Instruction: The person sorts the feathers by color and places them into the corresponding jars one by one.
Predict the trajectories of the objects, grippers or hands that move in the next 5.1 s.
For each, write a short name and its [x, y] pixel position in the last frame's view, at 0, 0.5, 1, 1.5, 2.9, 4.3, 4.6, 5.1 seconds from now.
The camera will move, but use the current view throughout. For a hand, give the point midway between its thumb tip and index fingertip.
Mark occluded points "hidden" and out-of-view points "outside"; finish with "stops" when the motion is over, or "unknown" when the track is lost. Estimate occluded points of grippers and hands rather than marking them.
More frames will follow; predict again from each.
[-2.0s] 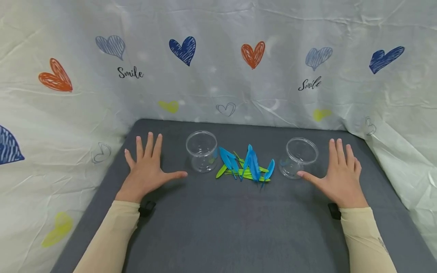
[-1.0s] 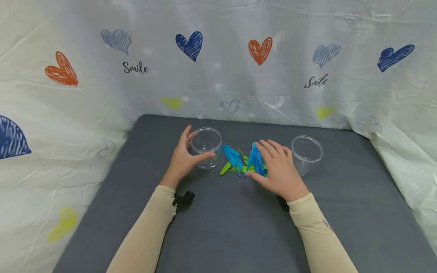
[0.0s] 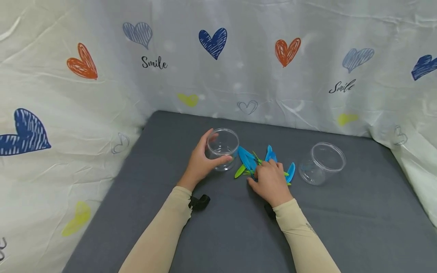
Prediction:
blue feather: [245, 159] [245, 159] [244, 161] [252, 147] [225, 147] [215, 157] stops
right hand: [239, 179] [242, 180] [245, 181] [255, 170] [225, 146] [244, 153] [245, 157] [242, 160]

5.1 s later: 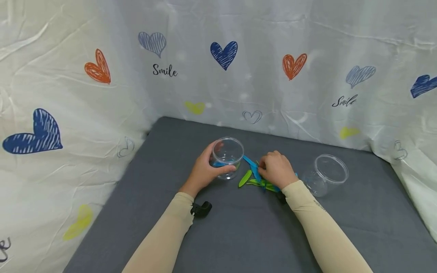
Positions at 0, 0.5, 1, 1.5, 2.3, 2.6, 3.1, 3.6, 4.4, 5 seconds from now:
blue feather: [250, 162] [250, 162] [250, 161] [250, 163] [250, 151] [252, 150] [252, 145] [234, 150] [224, 161] hidden
right hand: [247, 168] [247, 169] [249, 170] [249, 170] [245, 162] [250, 161] [254, 153] [234, 152] [224, 151] [245, 170]

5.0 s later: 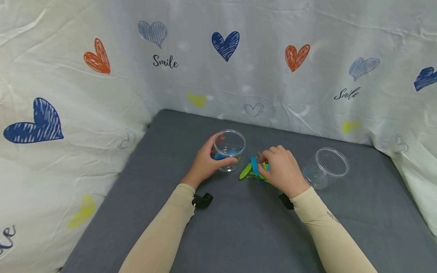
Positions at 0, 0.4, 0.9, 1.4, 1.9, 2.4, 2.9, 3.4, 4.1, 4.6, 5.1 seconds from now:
blue feather: [255, 166] [255, 166] [255, 166] [252, 165] [251, 167] [252, 163] [260, 153] [258, 142] [236, 140] [228, 148] hidden
right hand: [247, 164] [246, 180] [246, 182] [246, 183] [246, 183] [252, 176] [267, 164] [257, 146] [240, 140] [227, 142] [234, 143]

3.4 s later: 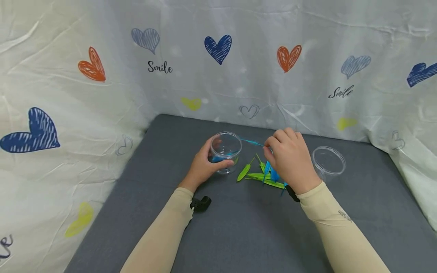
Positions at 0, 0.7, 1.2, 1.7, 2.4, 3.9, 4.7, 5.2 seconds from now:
blue feather: [253, 143] [231, 142] [224, 150] hidden hidden hidden hidden hidden
blue feather: [274, 174] [274, 174] [274, 174] [274, 174] [274, 174] [281, 163] [282, 156] [257, 141]
right hand: [253, 147] [235, 141] [223, 144] [230, 145] [268, 169] [265, 175] [271, 156] [246, 139]

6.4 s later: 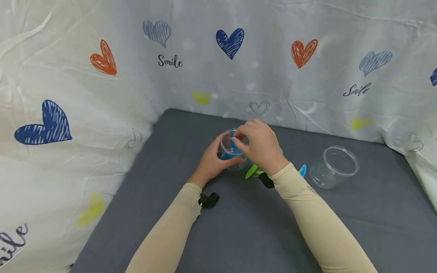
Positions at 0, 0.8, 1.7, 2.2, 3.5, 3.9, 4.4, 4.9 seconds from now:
blue feather: [234, 140] [233, 150] hidden hidden hidden hidden hidden hidden
blue feather: [281, 159] [281, 159] [281, 159] [281, 159] [277, 158] [275, 160] [281, 150] [264, 136]
right hand: [221, 139] [227, 142] [258, 167] [259, 180] [267, 179] [278, 174] [285, 166] [274, 152]

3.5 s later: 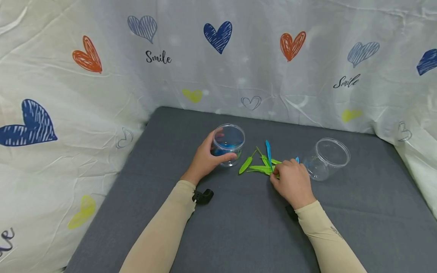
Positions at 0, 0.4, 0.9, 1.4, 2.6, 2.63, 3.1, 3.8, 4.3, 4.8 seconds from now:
blue feather: [268, 152] [266, 154] [271, 144] [254, 131] [226, 141] [226, 141] [224, 147] hidden hidden hidden
right hand: [260, 174] [271, 168] [277, 160] [265, 147] [230, 140] [229, 141] [223, 141] [253, 159] [271, 181] [270, 186]

